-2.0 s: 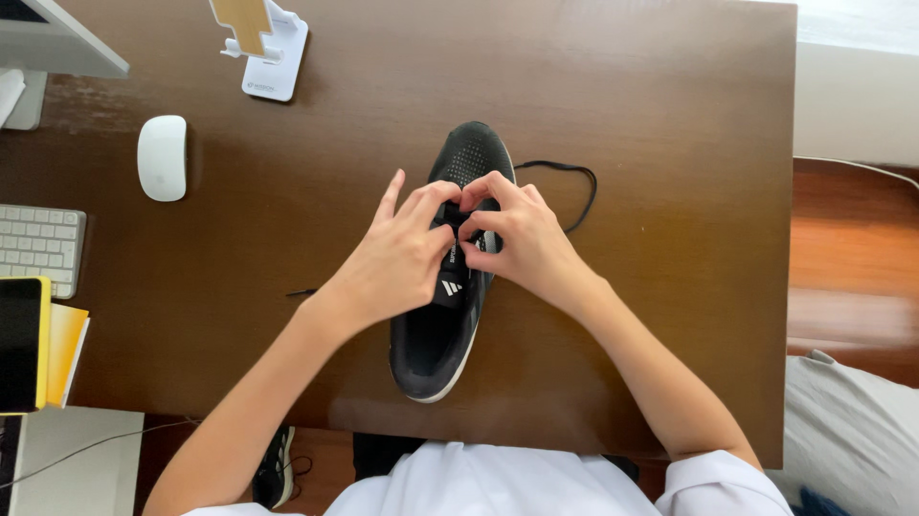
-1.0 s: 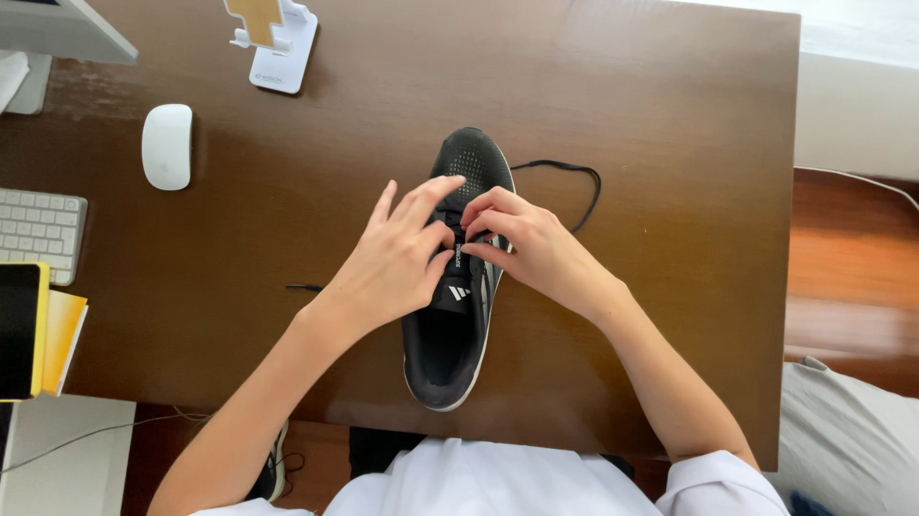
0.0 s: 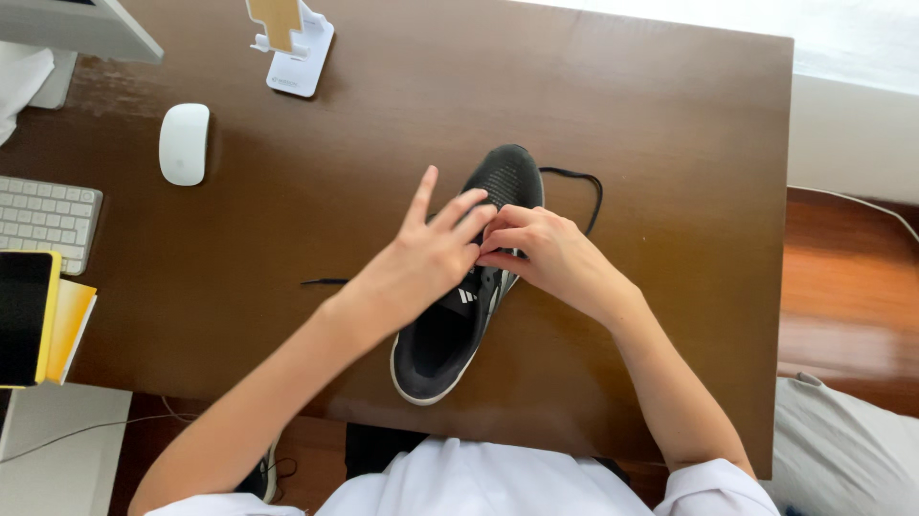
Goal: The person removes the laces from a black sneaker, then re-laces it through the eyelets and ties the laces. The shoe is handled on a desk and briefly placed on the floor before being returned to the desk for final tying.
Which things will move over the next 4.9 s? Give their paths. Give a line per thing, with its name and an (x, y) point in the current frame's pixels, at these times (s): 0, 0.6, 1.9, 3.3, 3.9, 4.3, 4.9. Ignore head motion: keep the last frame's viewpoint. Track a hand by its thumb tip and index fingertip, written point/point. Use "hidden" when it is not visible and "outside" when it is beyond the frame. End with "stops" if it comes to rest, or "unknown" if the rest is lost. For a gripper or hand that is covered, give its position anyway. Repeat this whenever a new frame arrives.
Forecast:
black shoelace: (482, 244) (489, 242) (464, 254) (474, 247) (483, 248) (474, 245) (466, 238)
left hand: (458, 259)/(464, 247) (476, 262)/(479, 230) (449, 275)/(448, 270) (460, 269)/(452, 262) (458, 257)/(463, 246) (465, 265)/(458, 262) (450, 273)/(448, 259)
right hand: (485, 263)/(493, 255) (498, 264)/(502, 258) (471, 296)/(473, 274) (492, 275)/(491, 265) (486, 276)/(487, 263) (488, 273)/(485, 264) (493, 263)/(482, 247)

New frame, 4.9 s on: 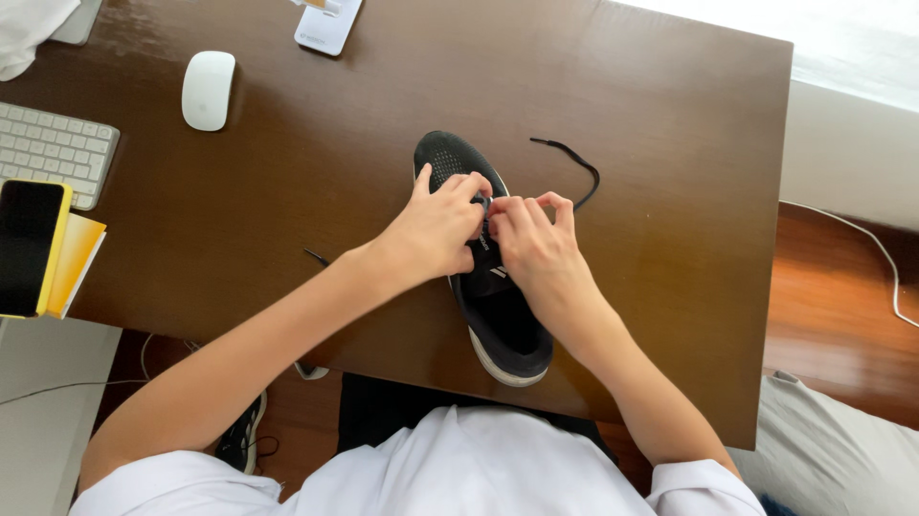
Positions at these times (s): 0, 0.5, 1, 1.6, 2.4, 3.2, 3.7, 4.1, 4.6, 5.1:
black sneaker with white stripes: (482, 261) (485, 262) (491, 264) (493, 255) (495, 257) (493, 281) (493, 281) (493, 281) (498, 265) (499, 262)
black shoelace: (485, 218) (495, 228) (503, 232) (517, 224) (532, 217) (545, 233) (518, 299) (474, 258) (516, 253) (521, 238)
left hand: (465, 252)/(464, 238) (470, 239)/(477, 225) (497, 277)/(489, 222) (455, 263)/(462, 238) (456, 257)/(454, 250) (409, 209)/(419, 207) (486, 244)/(496, 205) (426, 216)/(439, 207) (511, 245)/(510, 238) (514, 239)/(505, 227)
right hand: (512, 241)/(502, 225) (505, 242)/(506, 230) (519, 230)/(516, 220) (549, 251)/(547, 240) (542, 261)/(547, 248) (710, 220)/(702, 207) (529, 268)/(514, 245) (530, 250)/(546, 201) (533, 244)/(533, 230) (534, 240)/(532, 232)

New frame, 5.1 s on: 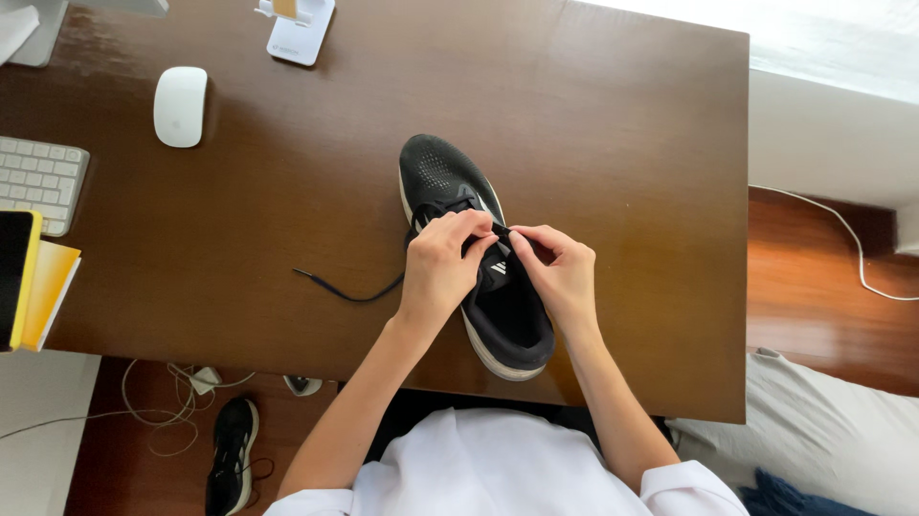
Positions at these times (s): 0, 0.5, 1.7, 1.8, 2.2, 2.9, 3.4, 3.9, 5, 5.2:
black sneaker with white stripes: (481, 259) (481, 259) (473, 264) (476, 264) (472, 260) (475, 251) (513, 112) (510, 175) (494, 175) (487, 187)
black shoelace: (497, 229) (496, 230) (514, 261) (482, 245) (482, 245) (474, 209) (596, 169) (616, 172) (588, 199) (561, 152)
left hand: (495, 236)/(486, 225) (501, 238)/(496, 225) (455, 281)/(443, 247) (455, 277)/(440, 247) (449, 254)/(436, 254) (469, 265)/(454, 253) (453, 158)/(451, 156) (485, 143)/(472, 147) (461, 134)/(463, 127) (464, 144)/(471, 132)
right hand: (516, 237)/(513, 229) (524, 234)/(511, 230) (663, 225)/(667, 215) (578, 236)/(578, 222) (508, 242)/(507, 249) (513, 237)/(512, 257) (585, 146)/(578, 183) (791, 132)/(767, 157) (634, 112)/(633, 97) (550, 115)/(547, 101)

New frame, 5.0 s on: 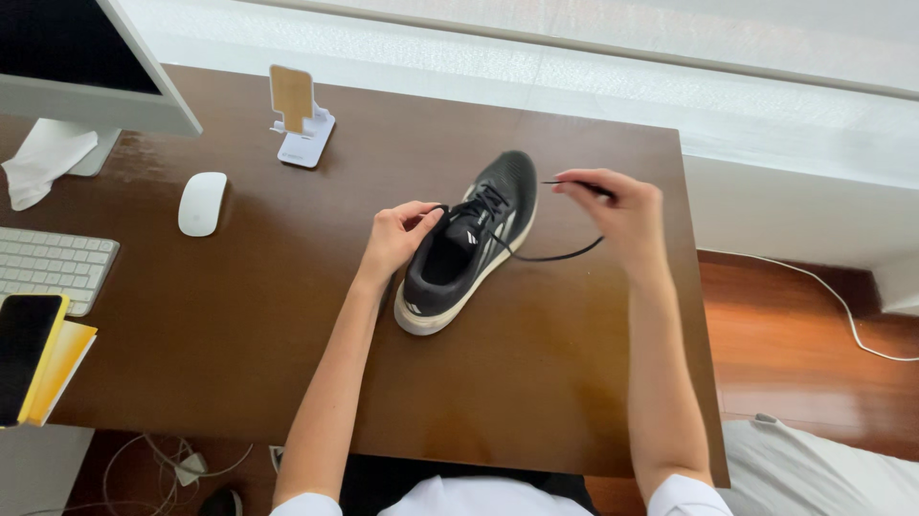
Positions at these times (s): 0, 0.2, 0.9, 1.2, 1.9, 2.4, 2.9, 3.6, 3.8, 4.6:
black sneaker with white stripes: (467, 244) (461, 254) (462, 246) (463, 248) (466, 248) (465, 248) (467, 249) (468, 237) (466, 266) (466, 266)
black shoelace: (517, 252) (490, 216) (470, 189) (479, 181) (482, 195) (475, 196) (469, 200) (434, 205) (127, 495) (127, 495)
left hand: (438, 213)/(440, 208) (440, 221)/(445, 211) (433, 219)/(435, 207) (433, 222)/(435, 205) (437, 223)/(432, 204) (437, 227)/(438, 215) (439, 227)/(439, 215) (431, 219)/(427, 202) (306, 288)/(306, 277) outside
right hand: (567, 188)/(565, 176) (501, 194)/(498, 184) (498, 201)/(493, 189) (513, 198)/(517, 188) (491, 216)/(489, 205) (489, 213)/(486, 207) (482, 212)/(484, 202) (459, 224)/(459, 212) (417, 255)/(406, 235) outside

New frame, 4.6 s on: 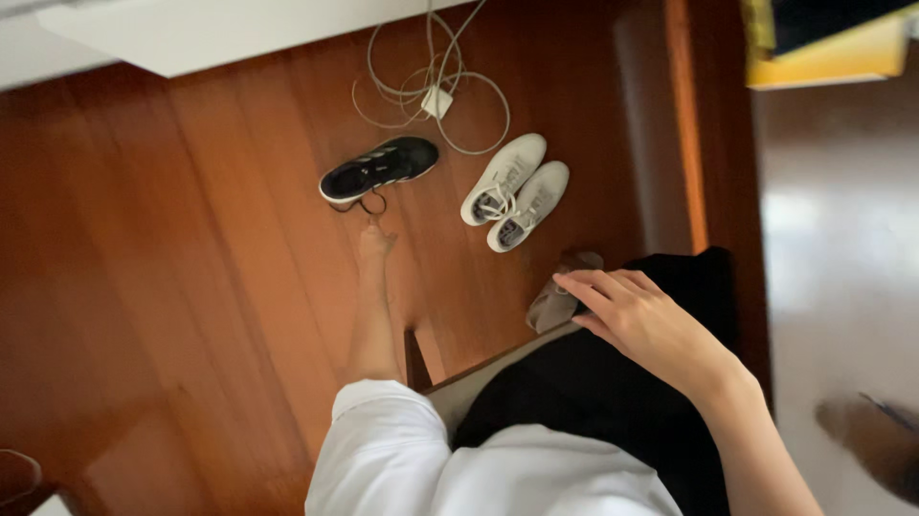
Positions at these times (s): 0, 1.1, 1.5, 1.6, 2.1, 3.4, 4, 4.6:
black sneaker with white stripes: (378, 171) (565, 254) (390, 289) (391, 252) (391, 252) (499, 275) outside outside
left hand: (395, 217)/(383, 197) (513, 347)/(519, 333) (442, 323)/(458, 309) (410, 302)/(425, 281) (406, 245)/(384, 209) (449, 293)/(438, 293) outside/(641, 485) outside/(709, 508)
right hand: (579, 325)/(562, 276) (610, 364)/(628, 311) (567, 339)/(566, 322) (593, 331)/(590, 316) (595, 302)/(588, 286) (566, 338)/(571, 323) outside outside

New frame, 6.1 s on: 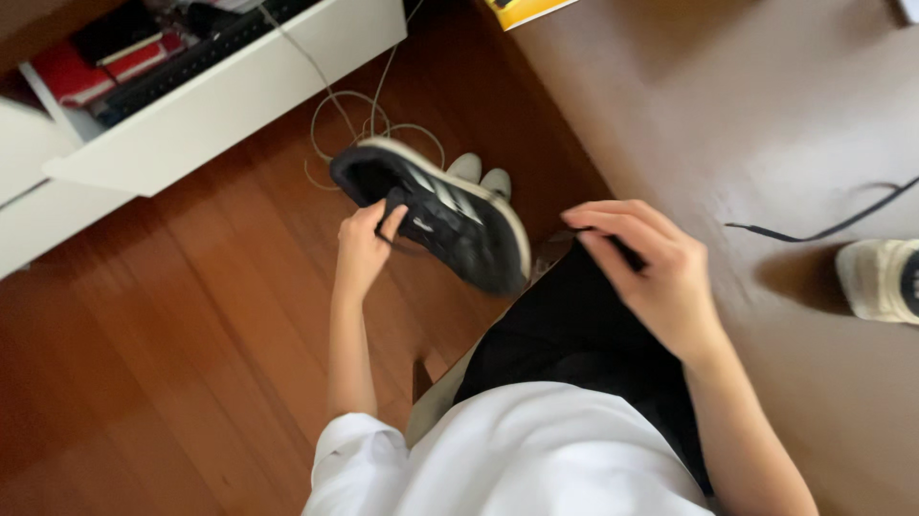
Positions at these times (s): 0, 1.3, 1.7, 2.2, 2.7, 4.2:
black sneaker with white stripes: (883, 280) (883, 280) (861, 313) (856, 309) (853, 306) (849, 305)
black shoelace: (826, 232) (826, 232) (812, 292) outside outside outside
left hand: (403, 213)/(396, 211) (790, 211)/(824, 213) outside outside outside (911, 279)/outside
right hand: (587, 233)/(579, 215) outside outside outside outside outside

